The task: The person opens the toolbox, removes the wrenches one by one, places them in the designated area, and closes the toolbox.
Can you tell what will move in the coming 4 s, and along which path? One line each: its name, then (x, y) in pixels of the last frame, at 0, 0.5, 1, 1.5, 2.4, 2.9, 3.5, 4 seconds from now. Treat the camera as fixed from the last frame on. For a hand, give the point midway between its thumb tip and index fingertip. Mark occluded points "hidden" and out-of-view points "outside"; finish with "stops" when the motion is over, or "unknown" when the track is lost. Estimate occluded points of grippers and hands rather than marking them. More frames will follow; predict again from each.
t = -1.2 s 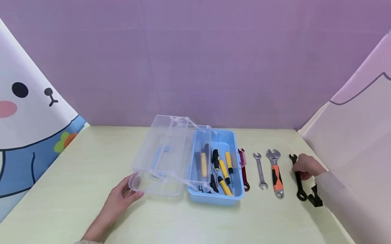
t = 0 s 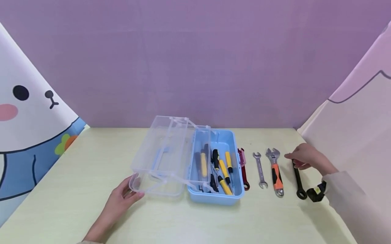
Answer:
left hand: (139, 183) (139, 183) (139, 183) (139, 183) (139, 183) (137, 182) (135, 172) (142, 163)
right hand: (287, 160) (268, 155) (250, 157) (242, 159) (240, 159) stops

